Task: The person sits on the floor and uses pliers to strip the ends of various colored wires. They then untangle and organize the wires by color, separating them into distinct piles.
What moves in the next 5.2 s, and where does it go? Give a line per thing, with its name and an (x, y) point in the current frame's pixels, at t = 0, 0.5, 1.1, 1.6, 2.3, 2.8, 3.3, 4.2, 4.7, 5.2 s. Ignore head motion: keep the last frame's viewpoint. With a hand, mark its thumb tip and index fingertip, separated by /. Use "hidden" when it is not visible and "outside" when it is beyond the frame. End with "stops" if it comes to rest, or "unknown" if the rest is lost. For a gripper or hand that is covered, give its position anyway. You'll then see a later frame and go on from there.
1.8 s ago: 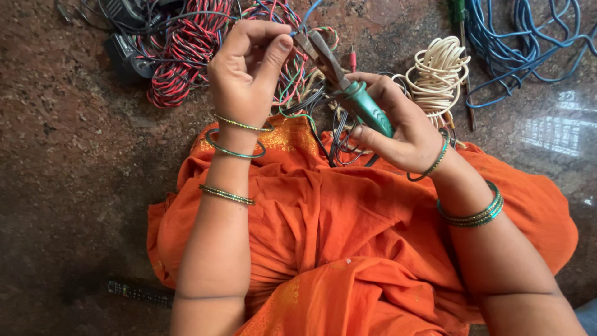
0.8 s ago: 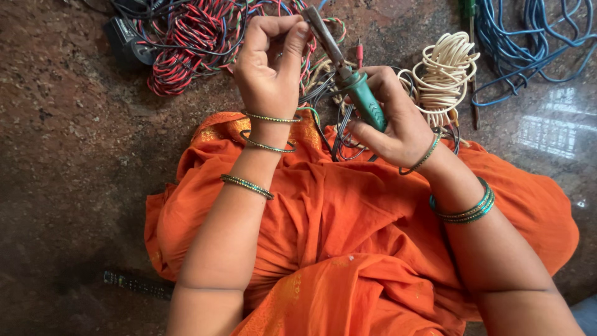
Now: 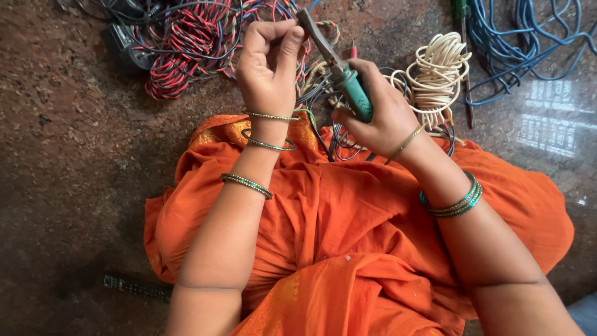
green-handled pliers: (342, 74) (340, 73) (331, 80) (336, 75) (343, 74) (337, 78) (350, 78) (344, 101) (345, 103) (358, 78)
short blue wire: (308, 9) (295, 23) (290, 28) (295, 27) (305, 15) (303, 11) (310, 18) (316, 47) (313, 44) (265, 34)
left hand: (298, 32)/(292, 28) (314, 50)/(271, 11) (308, 54)/(317, 35) (308, 41)/(318, 33) (288, 23)/(294, 36) (279, 23)/(291, 48) (291, 34)/(303, 53) (300, 49)/(293, 52) (301, 43)/(296, 45) (240, 6)/(253, 13)
right hand: (336, 115)/(350, 60) (330, 108)/(343, 76) (329, 117)/(343, 70) (332, 107)/(332, 85) (328, 101)/(358, 50) (336, 111)/(336, 91) (339, 112)/(360, 71) (339, 137)/(356, 111) (339, 122)/(343, 99) (370, 99)/(356, 89)

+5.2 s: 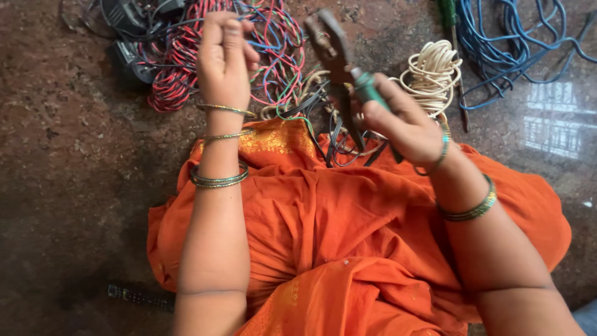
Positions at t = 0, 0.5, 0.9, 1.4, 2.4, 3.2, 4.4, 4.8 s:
green-handled pliers: (353, 84) (350, 92) (354, 95) (356, 102) (346, 103) (344, 102) (340, 102) (345, 85)
short blue wire: (260, 45) (265, 39) (283, 61) (270, 56) (282, 56) (286, 56) (304, 37) (292, 49)
left hand: (235, 18)/(248, 25) (261, 36)/(261, 46) (270, 63)/(261, 73) (250, 42)/(256, 54) (272, 54)/(276, 57) (278, 56)/(279, 59) (297, 46)/(292, 42) (283, 51)/(295, 68)
right hand: (364, 105)/(351, 94) (372, 112)/(355, 105) (373, 112)/(356, 105) (371, 117)/(356, 115) (355, 129)/(358, 118) (351, 128)/(358, 116) (325, 127)/(336, 88) (341, 84)/(353, 49)

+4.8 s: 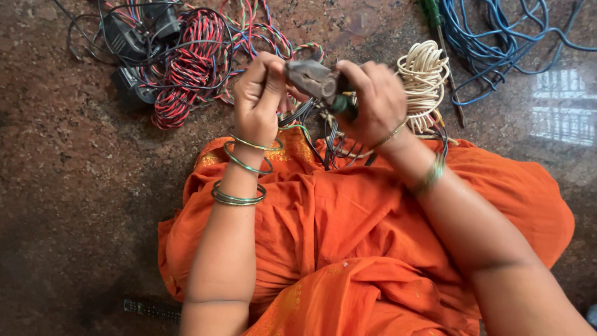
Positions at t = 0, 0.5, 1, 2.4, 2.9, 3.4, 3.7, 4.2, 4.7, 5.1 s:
green-handled pliers: (338, 93) (328, 119) (338, 122) (335, 107) (357, 85) (382, 39) (366, 17) stops
short blue wire: (285, 63) (281, 62) (281, 67) (295, 51) (259, 45) (198, 88) stops
black RCA cable: (331, 135) (331, 135) (331, 135) (331, 135) (331, 135) (331, 135) (331, 135) (346, 131) (392, 132) (492, 179)
beige rope: (288, 111) (288, 111) (288, 111) (288, 111) (288, 111) (288, 111) (288, 111) (288, 111) (322, 82) (346, 68)
left hand: (275, 67)/(288, 81) (278, 58)/(269, 63) (276, 55)/(264, 60) (277, 57)/(272, 81) (191, 29)/(211, 42) (177, 35)/(143, 20) (197, 37)/(167, 19) (316, 97)/(303, 65) (257, 56)/(252, 46) (332, 91)/(326, 77)
right hand: (335, 93)/(341, 60) (327, 138)/(322, 100) (336, 138)/(324, 134) (329, 130)/(333, 111) (360, 113)/(359, 107) (375, 47)/(372, 49) (381, 34)/(384, 8) (340, 99)/(339, 86) outside (558, 17)/(547, 1)

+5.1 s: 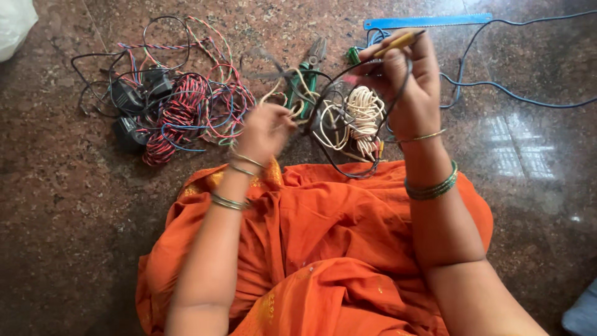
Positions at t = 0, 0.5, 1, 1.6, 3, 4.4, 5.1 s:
black RCA cable: (326, 98) (271, 166) (269, 191) (259, 221) (312, 234) (590, 289) (320, 198)
beige rope: (289, 98) (282, 124) (280, 139) (277, 152) (277, 152) (322, 165) (331, 213)
left hand: (289, 124)/(284, 115) (199, 116)/(224, 114) (183, 176)/(224, 168) (195, 188)/(213, 188) outside (278, 131)/(277, 125) (212, 132)/(232, 135)
right hand: (395, 50)/(390, 44) (379, 76)/(369, 37) (284, 167)/(283, 129) (368, 50)/(380, 29) (538, 23)/(523, 8) outside (500, 27)/(505, 30)

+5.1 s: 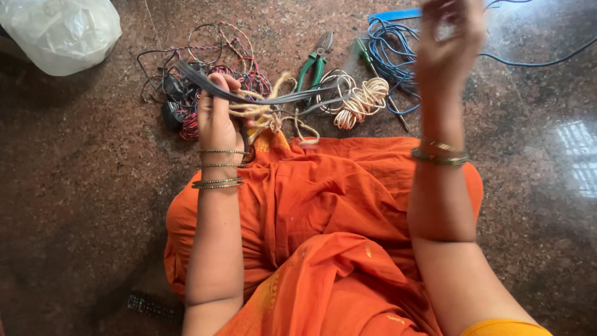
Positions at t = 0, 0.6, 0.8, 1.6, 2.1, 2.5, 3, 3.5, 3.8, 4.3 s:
black RCA cable: (261, 99) (218, 77) (232, 79) (294, 100) (352, 92) (397, 98) (286, 101) (217, 71) (177, 89) (247, 39)
beige rope: (269, 110) (249, 112) (257, 123) (214, 113) (260, 136) (243, 143) stops
left hand: (214, 81)/(230, 88) (212, 79)/(230, 82) (237, 92)/(241, 81) (240, 111)/(231, 110) (232, 114)/(225, 114) (204, 118)/(204, 120) (254, 119)/(268, 120) outside (191, 104)/(186, 91) (102, 78)/(111, 89)
right hand: outside (282, 115)/(268, 105) (272, 130)/(258, 125) (381, 53)/(396, 27) (496, 26)/(474, 60) unknown

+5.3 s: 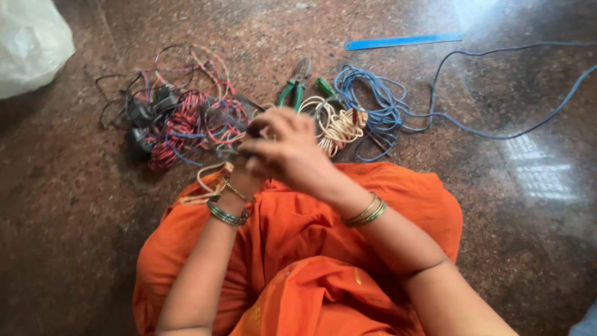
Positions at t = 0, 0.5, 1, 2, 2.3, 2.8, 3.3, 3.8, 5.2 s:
black RCA cable: (244, 126) (252, 149) (259, 145) (273, 138) (198, 9) (233, 43) stops
long coiled blue cable: (371, 107) (371, 107) (371, 107) (371, 107) (371, 107) (371, 107) (361, 66) (195, 118) (168, 119)
left hand: (269, 147)/(272, 133) (230, 137)/(247, 145) (251, 134)/(264, 141) (280, 140)/(278, 118) (217, 25)/(211, 16) (294, 163)/(287, 147) (290, 149)/(281, 135) (185, 123)/(200, 125) (135, 132)/(161, 124)
right hand: (256, 165)/(248, 141) (340, 119)/(332, 104) (361, 84)/(359, 76) (295, 139)/(272, 103) (352, 102)/(350, 69) (367, 94)/(378, 63) (396, 58)/(396, 55) (313, 106)/(311, 103) (314, 152)/(311, 150)

